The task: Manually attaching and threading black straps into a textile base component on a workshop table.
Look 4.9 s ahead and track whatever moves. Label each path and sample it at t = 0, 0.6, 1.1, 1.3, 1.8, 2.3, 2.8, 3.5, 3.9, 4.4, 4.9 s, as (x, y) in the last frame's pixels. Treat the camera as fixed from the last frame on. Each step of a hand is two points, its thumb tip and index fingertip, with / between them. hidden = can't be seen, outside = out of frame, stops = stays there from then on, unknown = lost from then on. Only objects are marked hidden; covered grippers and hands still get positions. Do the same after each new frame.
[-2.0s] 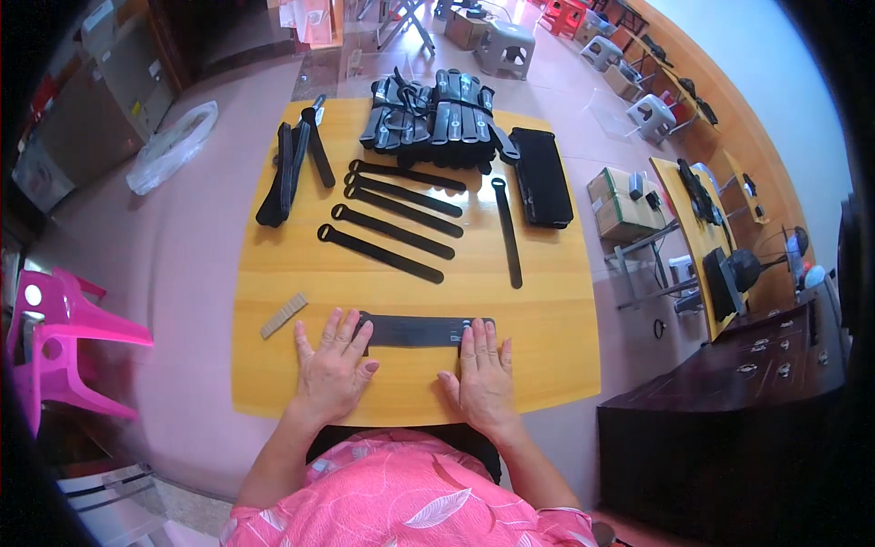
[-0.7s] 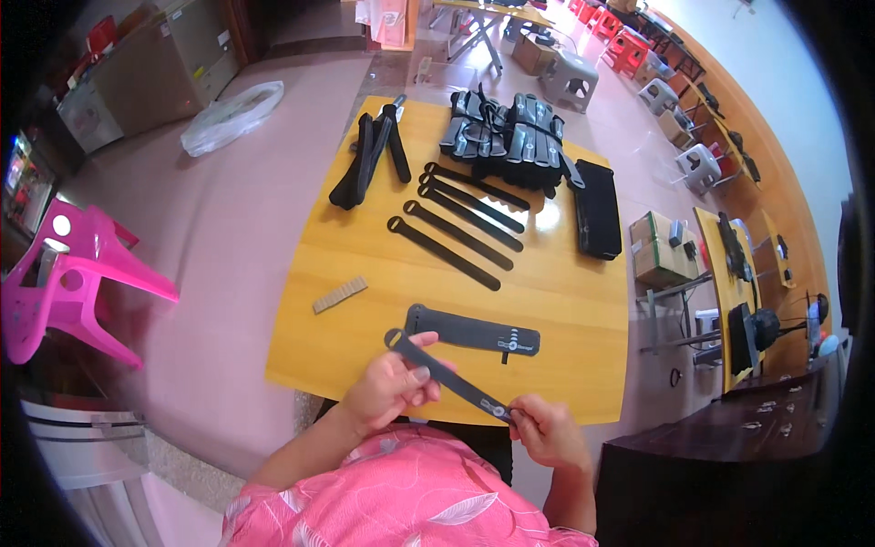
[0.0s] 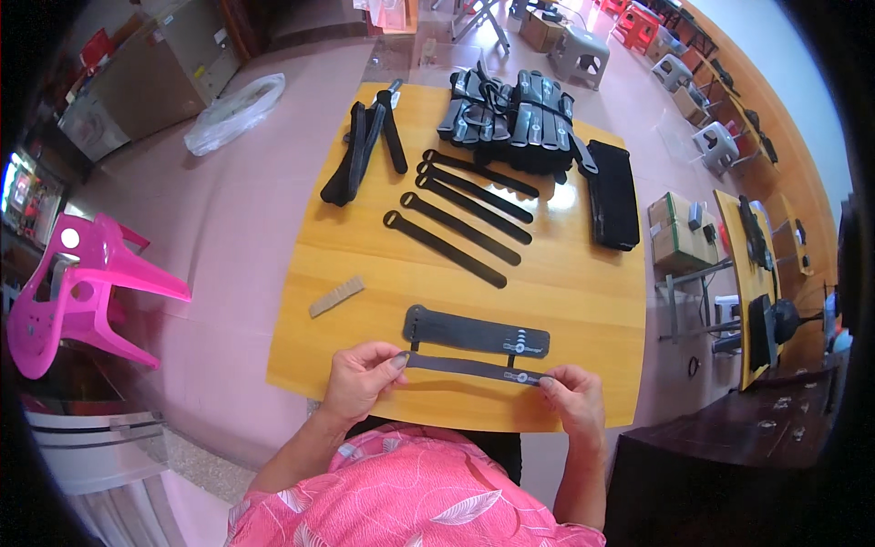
black hook-and-loop strap: (469, 368) (469, 353) (471, 351) stops
left hand: (401, 361)/(404, 358) (399, 345)/(394, 351) (404, 342)/(396, 348) (404, 342)/(397, 349) (402, 342)/(395, 349) (401, 343)/(392, 349) (405, 342)/(397, 348) (404, 342)/(395, 347) (401, 339)/(387, 344) (411, 354)/(399, 337) (447, 379)/(441, 329)
right hand: (547, 381)/(542, 382) (545, 362)/(543, 367) (548, 359)/(547, 365) (548, 359)/(547, 366) (545, 360)/(545, 364) (544, 359)/(545, 364) (549, 360)/(548, 365) (543, 359)/(544, 363) (541, 358)/(549, 357) (541, 362)/(547, 346) (492, 380)/(529, 340)

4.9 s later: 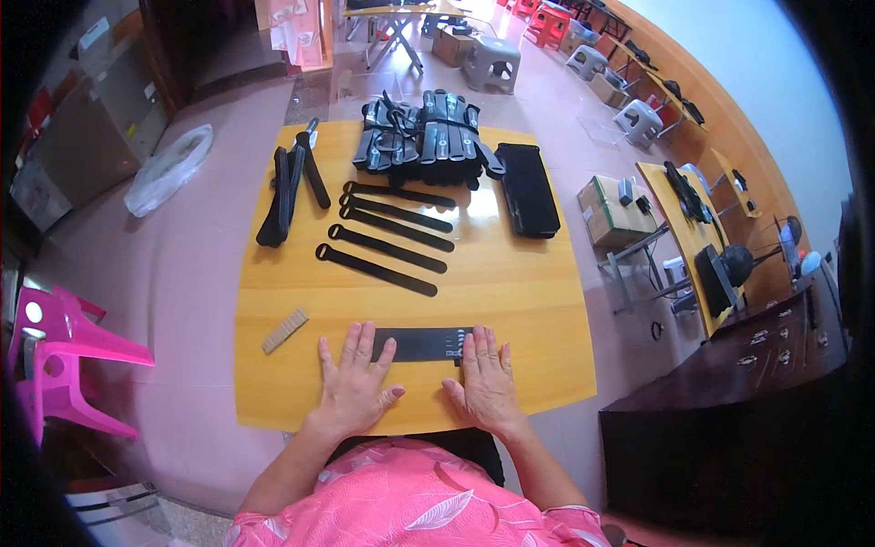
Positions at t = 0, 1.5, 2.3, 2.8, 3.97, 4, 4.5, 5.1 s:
black hook-and-loop strap: (377, 271) (405, 414) (421, 370) (418, 365) stops
left hand: (403, 390)/(388, 345) (354, 419)/(362, 408) (357, 375)/(357, 371) (355, 367)/(352, 365) (353, 365)/(350, 366) (354, 365)/(351, 366) (351, 365)/(348, 368) (353, 366)/(340, 369)
right hand: (447, 383)/(473, 339) (476, 419)/(467, 412) (494, 361)/(489, 363) stops

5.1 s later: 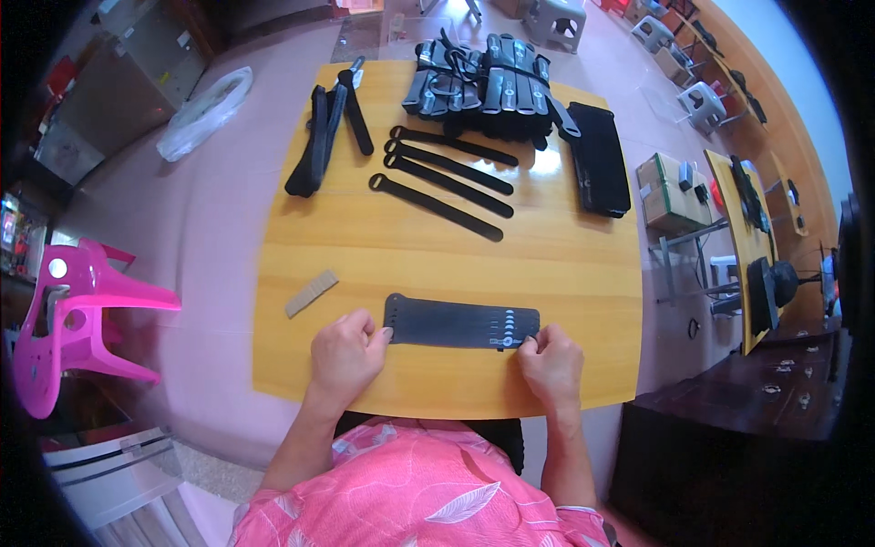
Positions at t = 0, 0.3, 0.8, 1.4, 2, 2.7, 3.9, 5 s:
black hook-and-loop strap: (437, 206) (437, 206) (437, 206) (437, 206) (423, 205) (425, 393) (461, 377) (457, 345)
left hand: (384, 335)/(369, 337) (368, 330)/(355, 319) (434, 373)/(417, 316) (421, 368)/(404, 312) (385, 346)/(370, 309) (409, 388)/(414, 380) (394, 387)/(393, 378) (386, 343)/(383, 341)
right hand: (535, 341)/(540, 344) (533, 342)/(547, 336) (480, 375)/(518, 330) (505, 320)/(517, 303) (465, 239)/(468, 233) (497, 400)/(492, 391) (547, 372)/(541, 367) (539, 350)/(538, 354)

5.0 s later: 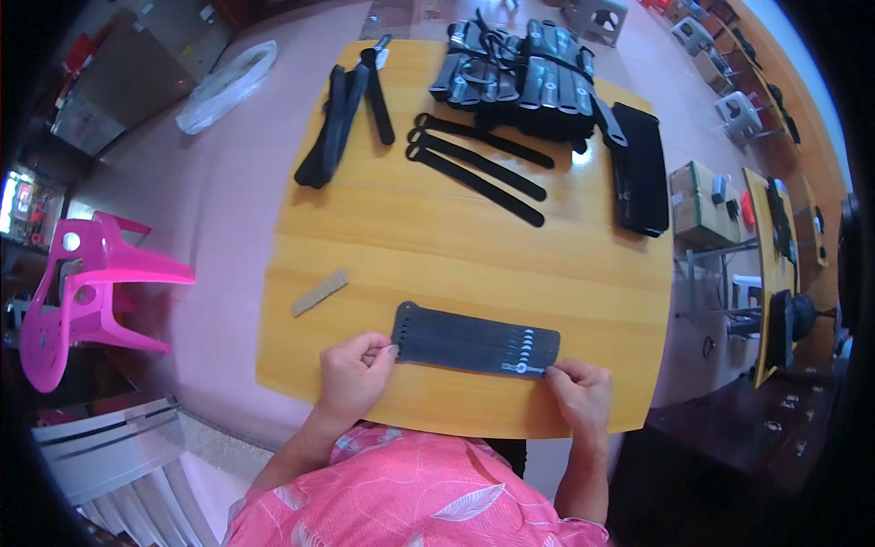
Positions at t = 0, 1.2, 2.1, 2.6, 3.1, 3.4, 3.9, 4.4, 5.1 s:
black hook-and-loop strap: (477, 183) (477, 183) (477, 183) (477, 183) (477, 183) (470, 179) (454, 202) (440, 275) (448, 407)
black hook-and-loop strap: (485, 138) (485, 138) (485, 138) (485, 138) (485, 138) (485, 138) (469, 147) (461, 143) (461, 143)
left hand: (393, 349)/(390, 348) (392, 348)/(388, 348) (385, 345)/(371, 350) (433, 397)/(418, 343) (424, 395)/(417, 339) (413, 397)/(394, 338) (404, 333)/(392, 293) (446, 217)/(438, 192) (389, 401)/(400, 388)
right hand: (553, 371)/(551, 374) (551, 370)/(550, 371) (548, 370)/(561, 367) (449, 391)/(481, 347) (517, 375)/(542, 342) (508, 228)/(507, 218) (490, 242)/(494, 239) (483, 315)/(487, 307) (507, 429)/(503, 419)

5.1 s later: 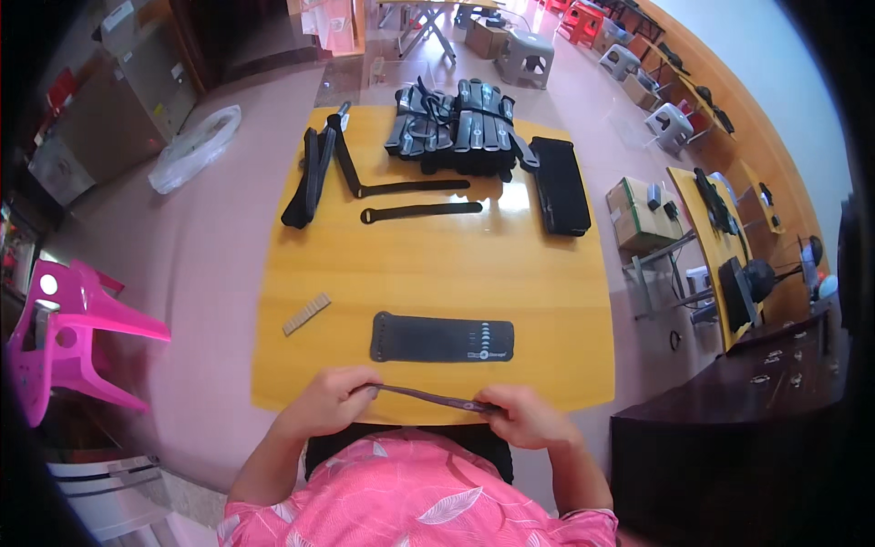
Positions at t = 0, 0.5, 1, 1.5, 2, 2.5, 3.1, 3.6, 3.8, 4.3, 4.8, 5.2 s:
black hook-and-loop strap: (431, 398) (443, 379) (440, 367) stops
left hand: (379, 397)/(388, 385) (378, 381)/(376, 377) (374, 366)/(372, 363) (372, 368)/(368, 365) (369, 370)/(366, 369) (371, 368)/(368, 367) (377, 363)/(373, 362) (372, 363)/(363, 364) (356, 359)/(352, 349) (375, 354)/(388, 325) (389, 294)/(391, 270) (405, 235)/(405, 232)
right hand: (486, 410)/(481, 403) (516, 378)/(514, 373) (513, 367)/(513, 364) (514, 365)/(513, 365) (510, 364)/(510, 365) (511, 362)/(512, 364) (515, 360)/(516, 362) (512, 361)/(524, 354) (503, 361)/(515, 345) (433, 371)/(464, 323) (511, 357)/(531, 323) (520, 363)/(531, 337)

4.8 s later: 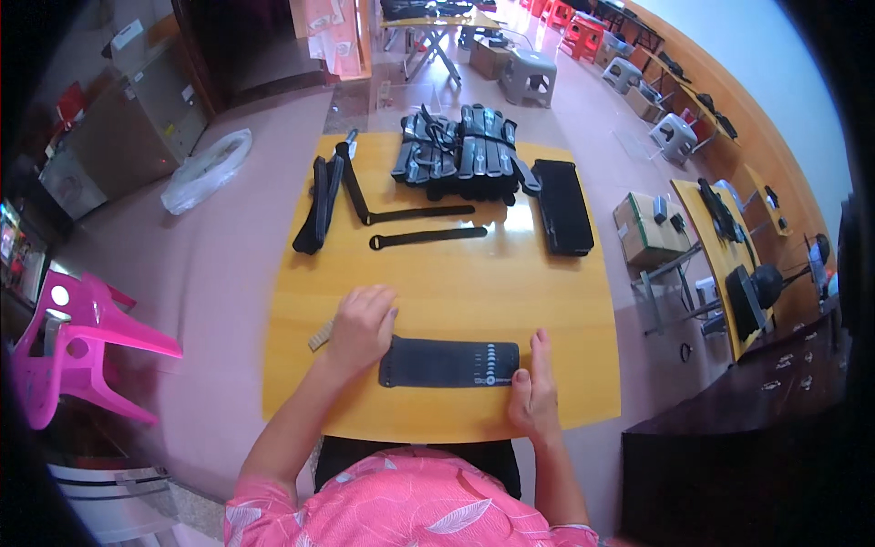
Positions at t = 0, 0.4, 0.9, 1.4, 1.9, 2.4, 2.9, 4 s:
black hook-and-loop strap: (428, 237) (434, 241) (437, 413) (435, 423) (445, 395) (442, 389) stops
left hand: (395, 315)/(396, 293) (410, 258)/(410, 255) (400, 425)/(409, 412) (377, 424)/(379, 414) (381, 399)/(380, 394) (382, 388)/(381, 385) stops
right hand: (513, 374)/(533, 340) (523, 380)/(533, 354) (467, 434)/(473, 424) (498, 432)/(491, 425) (519, 395)/(517, 392) (521, 387)/(521, 389) stops

